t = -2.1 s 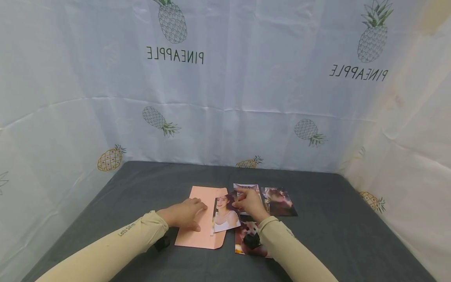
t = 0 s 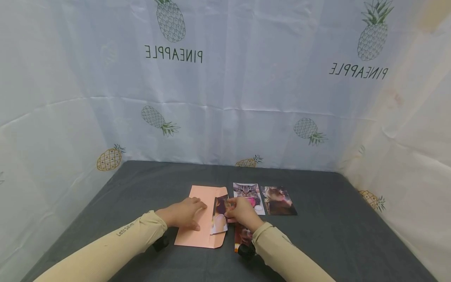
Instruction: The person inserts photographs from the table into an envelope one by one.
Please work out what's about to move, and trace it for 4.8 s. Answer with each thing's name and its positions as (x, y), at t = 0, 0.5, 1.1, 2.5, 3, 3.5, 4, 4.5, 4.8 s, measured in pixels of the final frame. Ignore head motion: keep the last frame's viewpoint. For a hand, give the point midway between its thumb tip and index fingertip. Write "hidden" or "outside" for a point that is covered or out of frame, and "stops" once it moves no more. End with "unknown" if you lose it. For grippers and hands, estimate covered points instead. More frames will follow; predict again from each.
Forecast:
right hand: (225, 211) (221, 213) (219, 214) (216, 213) (216, 214) (215, 216) (215, 216) (215, 211) (225, 201)

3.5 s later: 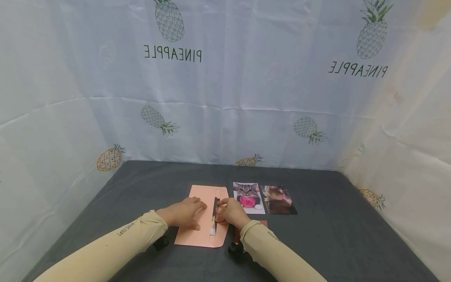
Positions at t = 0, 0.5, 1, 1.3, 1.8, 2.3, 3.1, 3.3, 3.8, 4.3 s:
hamster photo: (238, 235) (238, 235) (238, 235) (238, 235) (238, 235) (238, 235) (238, 235) (238, 235) (250, 239) (250, 239)
right hand: (215, 216) (215, 216) (215, 210) (225, 201) (255, 196) (269, 210) (267, 226) (266, 227) (265, 230) (265, 232)

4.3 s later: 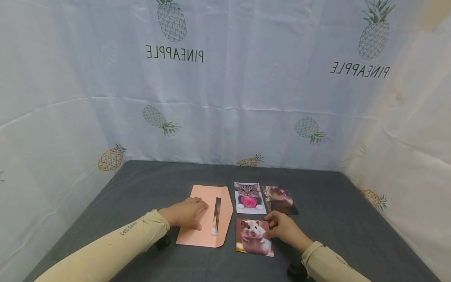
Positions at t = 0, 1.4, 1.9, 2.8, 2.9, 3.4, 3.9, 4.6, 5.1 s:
hamster photo: (254, 237) (256, 239) (259, 234) (249, 213) (248, 210) (239, 200) (236, 199) stops
right hand: (266, 232) (269, 231) (272, 224) (262, 202) (260, 199) (253, 190) (247, 189) (242, 189) (243, 189)

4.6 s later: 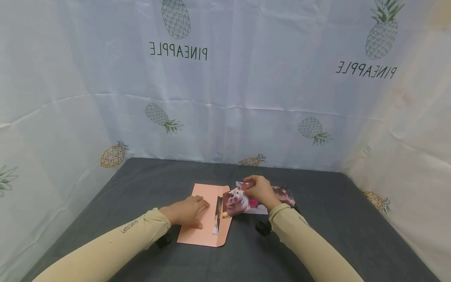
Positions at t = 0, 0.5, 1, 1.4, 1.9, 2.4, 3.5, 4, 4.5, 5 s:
hamster photo: (237, 201) (237, 202) (235, 203) (234, 204) (233, 206) (230, 208) (228, 210) (226, 212) stops
right hand: (244, 189) (245, 188) (243, 190) (242, 192) (241, 194) (237, 199) (233, 202) (232, 204) (230, 207) (227, 208)

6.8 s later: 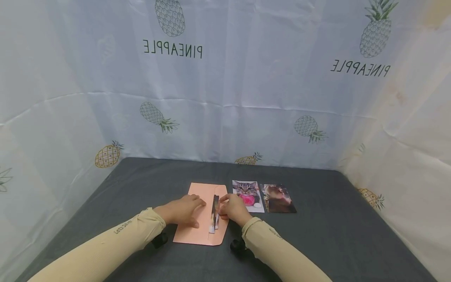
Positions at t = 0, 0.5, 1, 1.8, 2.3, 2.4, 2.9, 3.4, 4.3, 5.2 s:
right hand: (217, 210) (217, 210) (216, 210) (215, 210) (215, 211) (215, 211) (215, 211) (215, 210) (246, 180) (290, 191)

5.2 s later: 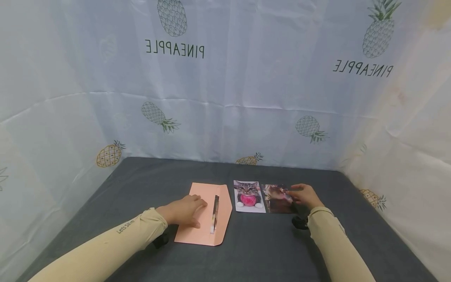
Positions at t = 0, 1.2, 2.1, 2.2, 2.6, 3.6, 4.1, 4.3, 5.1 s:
dark portrait photo: (279, 198) (279, 198) (279, 195) (280, 194) (278, 189) (254, 191) (243, 202) (241, 202) (235, 204)
right hand: (291, 192) (289, 202) (293, 192) (293, 190) (290, 182) (263, 187) (251, 197) (249, 198) (243, 200)

